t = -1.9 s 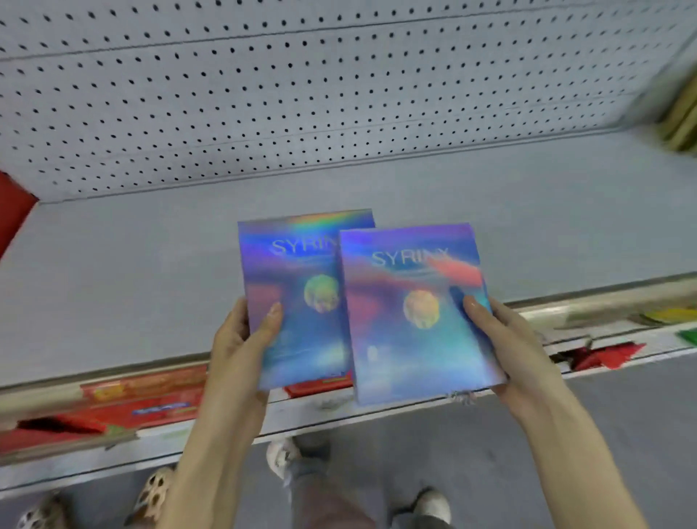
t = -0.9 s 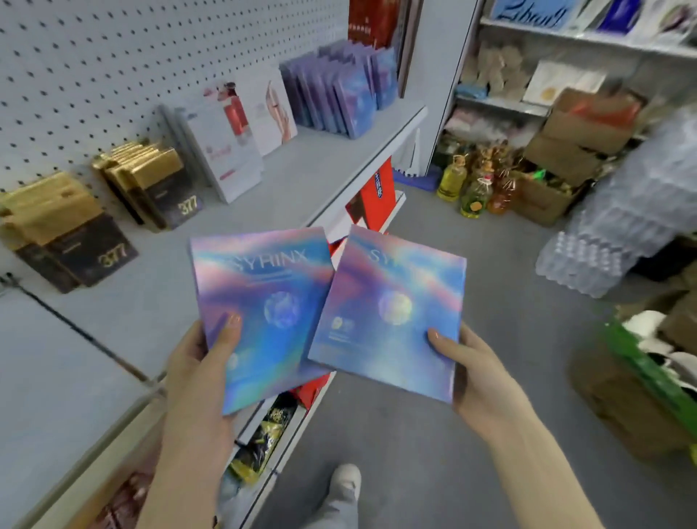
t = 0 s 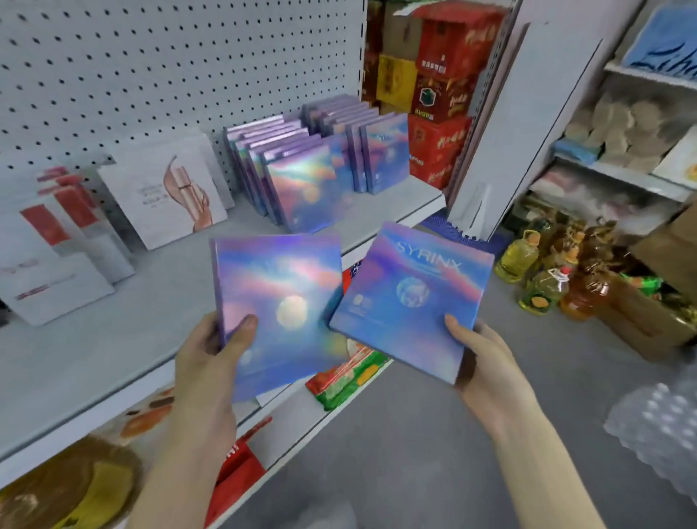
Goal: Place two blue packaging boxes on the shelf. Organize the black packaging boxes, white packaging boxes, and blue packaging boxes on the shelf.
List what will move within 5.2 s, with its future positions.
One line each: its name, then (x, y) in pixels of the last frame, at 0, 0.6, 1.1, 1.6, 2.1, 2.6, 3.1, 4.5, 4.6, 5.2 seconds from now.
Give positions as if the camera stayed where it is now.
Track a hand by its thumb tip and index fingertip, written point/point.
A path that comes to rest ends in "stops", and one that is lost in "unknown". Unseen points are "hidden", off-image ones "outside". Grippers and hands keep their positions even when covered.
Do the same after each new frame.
blue holographic SYRINX box: (283, 313) (339, 189) (333, 190) (343, 181) (340, 187) (337, 187) (337, 187) hidden hidden hidden
blue holographic SYRINX box: (414, 300) (422, 207) (394, 196) (367, 191) (359, 189) (369, 179) (369, 179) hidden hidden hidden
left hand: (251, 320)/(250, 310) (326, 206)/(321, 199) (322, 212)/(295, 207) (322, 194)/(301, 176) (344, 213)/(331, 199) (327, 238)/(313, 224) (177, 420)/(144, 411) outside outside outside
right hand: (441, 319)/(426, 303) (444, 192)/(437, 184) (419, 174)/(412, 170) (396, 175)/(402, 169) (396, 167)/(408, 173) (354, 211)/(349, 197) (215, 331)/(206, 311) outside outside outside

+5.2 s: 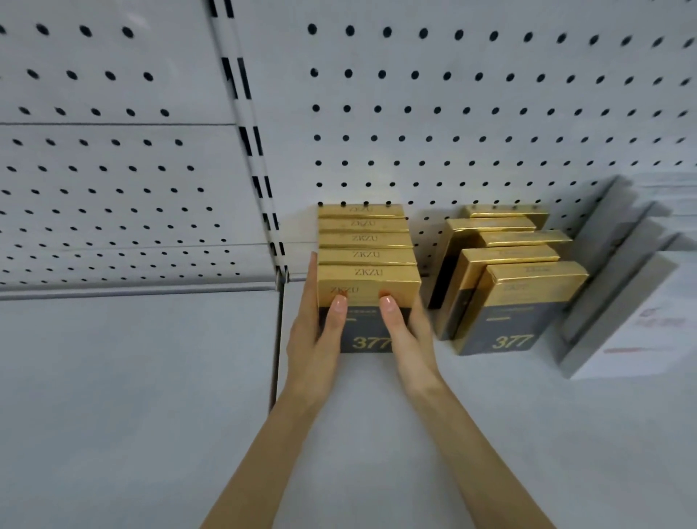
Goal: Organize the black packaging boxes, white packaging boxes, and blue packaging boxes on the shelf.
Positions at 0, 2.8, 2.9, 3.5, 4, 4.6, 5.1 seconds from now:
row of black and gold 377 boxes: (367, 279) (339, 284) stops
row of black and gold 377 boxes: (506, 281) (494, 283) stops
row of white and red boxes: (640, 289) (640, 289) (640, 289) (637, 284) (614, 284) (595, 285) (569, 279)
left hand: (340, 295)/(325, 262) (515, 196)/(472, 170) (564, 179)/(498, 144) outside/(620, 157) (643, 201)/(676, 207) (658, 243)/(661, 237) (661, 309)/(575, 262)
right hand: (377, 298)/(390, 264) outside/(637, 125) outside outside outside/(686, 204) outside/(689, 239) (666, 291)/(647, 255)

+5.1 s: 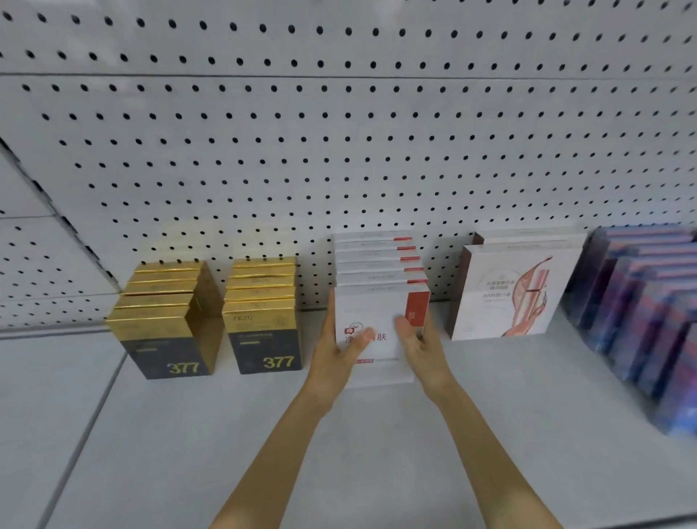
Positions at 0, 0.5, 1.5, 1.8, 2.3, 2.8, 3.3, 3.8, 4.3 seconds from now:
row of white and red boxes: (379, 311) (374, 312) (347, 313) stops
pair of white boxes with pink serum picture: (514, 287) (508, 287) (467, 289) (462, 287) (489, 284) stops
row of blue holographic SYRINX boxes: hidden (676, 307) (676, 307) (676, 307) (676, 307) (676, 307) (671, 300) (674, 296) (662, 292)
left hand: (376, 329)/(348, 297) (377, 292)/(351, 248) (470, 281)/(439, 271) (464, 278)/(438, 274) (471, 255)/(448, 225) outside/(658, 273) outside/(682, 294) outside/(693, 296) outside/(684, 368)
right hand: (391, 316)/(400, 290) (502, 295)/(527, 260) (509, 283)/(511, 275) (504, 285)/(511, 272) (563, 266)/(573, 240) outside outside outside outside

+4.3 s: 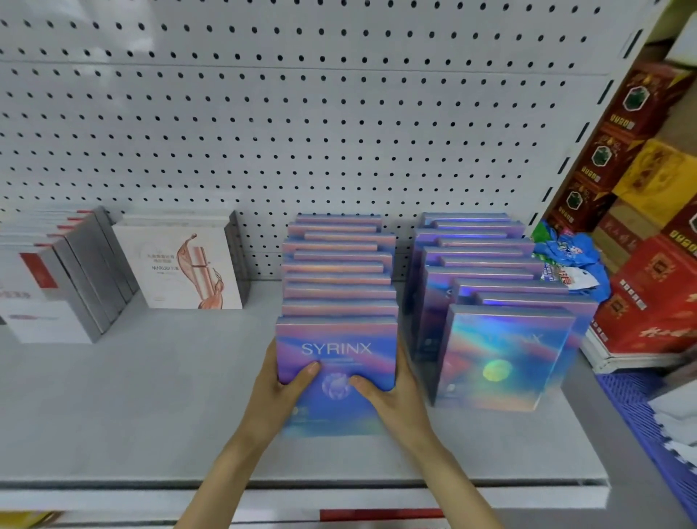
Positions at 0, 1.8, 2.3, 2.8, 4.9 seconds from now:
blue holographic SYRINX box: (337, 380) hidden (331, 388) (325, 377) (316, 365)

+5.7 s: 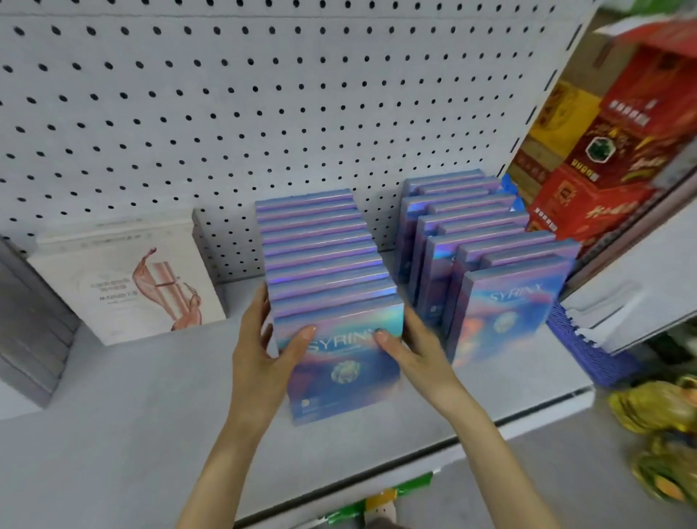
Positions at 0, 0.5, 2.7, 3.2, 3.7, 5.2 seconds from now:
blue holographic SYRINX box: (507, 314) (507, 314) hidden (509, 311) (491, 313) (495, 312)
left hand: (308, 329)/(274, 280) (486, 238)/(455, 194) unknown
right hand: (376, 333)/(382, 293) (513, 288)/(533, 227) unknown

